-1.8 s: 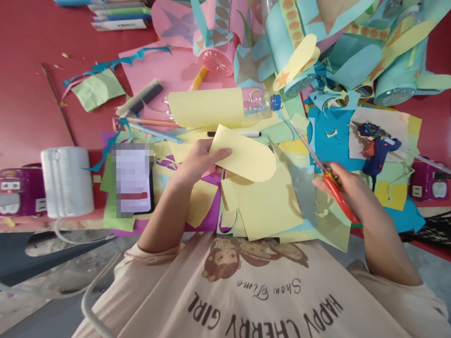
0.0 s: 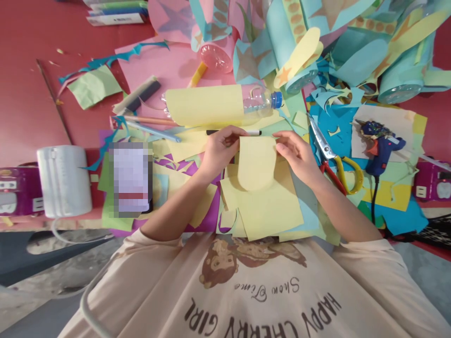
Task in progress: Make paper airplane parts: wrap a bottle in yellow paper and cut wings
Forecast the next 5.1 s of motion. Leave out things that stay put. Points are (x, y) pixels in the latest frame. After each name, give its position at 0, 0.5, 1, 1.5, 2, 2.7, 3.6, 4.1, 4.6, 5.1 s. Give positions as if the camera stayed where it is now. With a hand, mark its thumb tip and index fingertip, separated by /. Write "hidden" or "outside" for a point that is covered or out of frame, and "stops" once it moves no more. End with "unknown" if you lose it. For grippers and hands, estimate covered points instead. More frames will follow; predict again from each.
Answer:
red and yellow scissors: (331, 158) (331, 158) (331, 158) (331, 158) (328, 161) (341, 158) (332, 171) (333, 168) (321, 166) (321, 165)
yellow paper wing: (256, 161) (255, 157) (260, 138) (258, 137) (255, 136) (256, 134) (259, 141) (259, 141) (265, 146) (266, 147)
left hand: (248, 138)/(246, 138) (249, 139)/(242, 144) (248, 149)/(248, 130) (251, 152)/(257, 138) (248, 150)/(251, 127) (249, 147)/(253, 130) (249, 156)/(257, 134) (250, 158)/(258, 132) (253, 162)/(264, 139) (252, 162)/(265, 142)
right hand: (276, 146)/(274, 141) (278, 149)/(268, 142) (275, 152)/(276, 130) (284, 140)/(281, 138) (328, 174)/(338, 150) (344, 172)/(341, 152) (320, 184)/(323, 166) (324, 181)/(325, 163) (314, 183)/(315, 163) (312, 181)/(313, 163)

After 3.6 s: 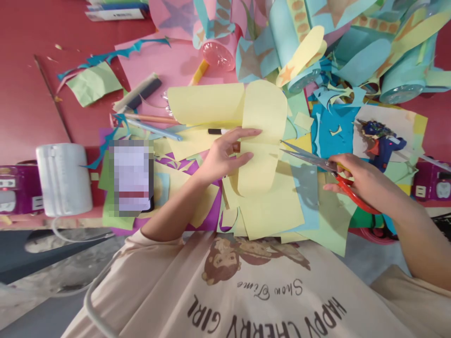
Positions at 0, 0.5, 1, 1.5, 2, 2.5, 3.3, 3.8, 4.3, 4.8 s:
red and yellow scissors: (334, 171) (335, 167) (323, 165) (323, 165) (322, 165) (323, 166) (324, 167) (315, 166) stops
yellow paper wing: (261, 140) (262, 140) (268, 146) (269, 146) stops
left hand: (251, 155)/(259, 133) (252, 157)/(261, 131) (255, 161)/(267, 138) (254, 161)/(267, 141) (255, 161)/(269, 141) (255, 161)/(269, 141) (254, 161)/(268, 140) (256, 163)/(271, 142) stops
right hand: (322, 184)/(324, 165) (326, 180)/(326, 162) (316, 182)/(316, 163) (314, 181)/(315, 162) (314, 183)/(313, 163) (315, 182)/(313, 163) (319, 181)/(314, 164) (308, 182)/(306, 166) (308, 180)/(307, 164) (304, 183)/(304, 168)

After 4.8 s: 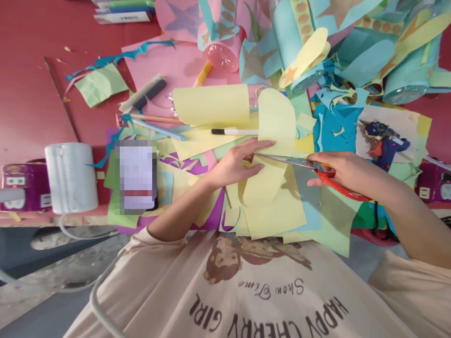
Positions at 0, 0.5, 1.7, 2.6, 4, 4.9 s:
red and yellow scissors: (314, 166) (321, 166) (340, 138) stops
yellow paper wing: (274, 148) (265, 142) (268, 145) (273, 181) stops
bottle wrapped in yellow paper: (225, 105) (225, 105) (225, 105) (223, 87) (223, 81) (227, 78)
light blue paper sheet: hidden hidden hidden hidden (253, 114) (285, 135)
left hand: (259, 164)/(275, 144) (253, 156)/(266, 134) (255, 150)/(261, 134) (229, 128)/(234, 110) (241, 122)/(244, 108) (236, 116)/(243, 110)
right hand: (306, 183)/(306, 168) (309, 178)/(311, 164) (289, 155)/(285, 145) (283, 154)/(277, 148) (273, 127)/(261, 117) (353, 182)/(336, 177)

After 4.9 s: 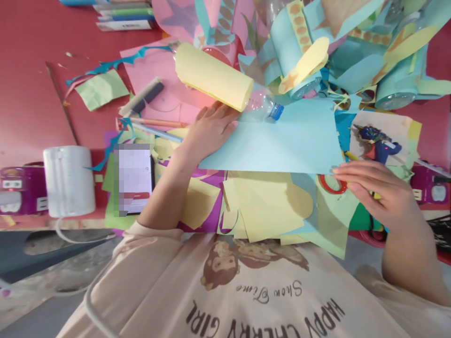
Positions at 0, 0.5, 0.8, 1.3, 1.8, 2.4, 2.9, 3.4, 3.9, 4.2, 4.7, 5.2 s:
yellow paper wing: (275, 191) hidden hidden hidden (247, 179) (226, 177) (213, 168) (223, 141) (229, 157) (264, 166) (261, 160) (257, 154)
bottle wrapped in yellow paper: (225, 84) (228, 96) stops
light blue paper sheet: (282, 139) (300, 191) (298, 192) (297, 194) (337, 205) (342, 193) (340, 193) (334, 194) (300, 199) stops
left hand: (234, 121)/(241, 114) (238, 140)/(245, 132) (246, 173)/(253, 170) (237, 179)/(246, 175) (262, 204)/(274, 185) (240, 188)/(244, 165) (235, 170)/(229, 144) (205, 154)/(210, 139) (224, 158)/(226, 142) (239, 161)/(266, 160) (258, 201)/(272, 189) (263, 193)/(264, 172)
right hand: (347, 184)/(330, 179) (331, 207)/(332, 211) (296, 183)/(295, 159) (328, 159)/(323, 161) (363, 172)/(354, 173) (279, 186)/(272, 176) (281, 185)/(280, 161) (302, 184)/(289, 183) (274, 191)/(259, 182) (285, 167)/(275, 162) (278, 186)/(269, 172) (277, 185)/(268, 167)

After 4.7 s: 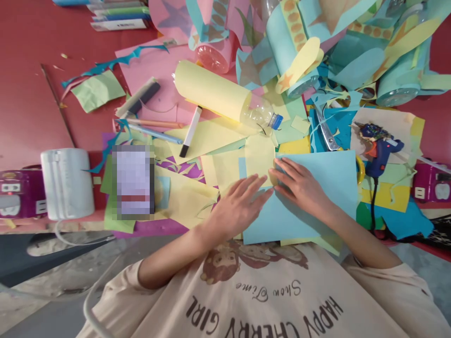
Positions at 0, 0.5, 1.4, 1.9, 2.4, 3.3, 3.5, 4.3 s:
yellow paper wing: (259, 160) (256, 154) stops
white marker pen: (191, 131) (191, 131) (191, 131) (191, 131) (192, 129) (286, 161) (284, 158) (293, 161)
black marker cap: (184, 150) (184, 150) (184, 150) (184, 150) (184, 150) hidden hidden (263, 168)
left hand: (257, 201)/(271, 190) (263, 193)/(263, 172) (262, 189)/(265, 168) (261, 188)/(264, 168) (190, 151)/(179, 139) (267, 169)/(267, 169) (266, 168)/(266, 166) (271, 170)/(269, 163)
right hand: (278, 186)/(268, 172) (277, 185)/(267, 167) (280, 186)/(265, 170) (279, 186)/(264, 171) (279, 184)/(265, 172) (277, 185)/(264, 174) (281, 175)/(274, 165) (292, 155)/(278, 157)

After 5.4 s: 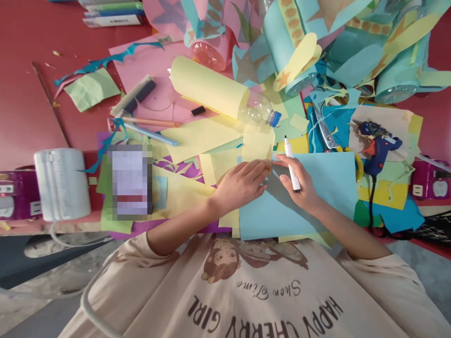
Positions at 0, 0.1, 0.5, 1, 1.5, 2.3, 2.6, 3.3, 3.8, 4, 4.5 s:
white marker pen: (292, 164) (292, 165) (291, 170) (298, 163) (301, 151) (306, 157) (304, 158) (303, 158) (306, 156) stops
black marker cap: (198, 111) (198, 111) (198, 111) (198, 111) (198, 111) (198, 111) (198, 111) (198, 111) (198, 111) (198, 111) (204, 125)
left hand: (266, 182)/(270, 171) (266, 182)/(269, 169) (267, 187)/(269, 172) (267, 187)/(268, 171) (265, 183)/(267, 171) (265, 184)/(268, 170) (265, 183)/(268, 170) (264, 184)/(270, 170) (264, 183)/(269, 170) (258, 171)/(265, 160) (207, 125)/(208, 124)
right hand: (281, 177)/(278, 159) (280, 177)/(278, 158) (280, 183)/(278, 163) (286, 175)/(283, 157) (300, 146)/(282, 140) (285, 149)/(288, 157) (284, 151)/(292, 163) (282, 152)/(292, 164) (288, 148)/(292, 158) (288, 147)/(289, 156) (288, 147)/(287, 154)

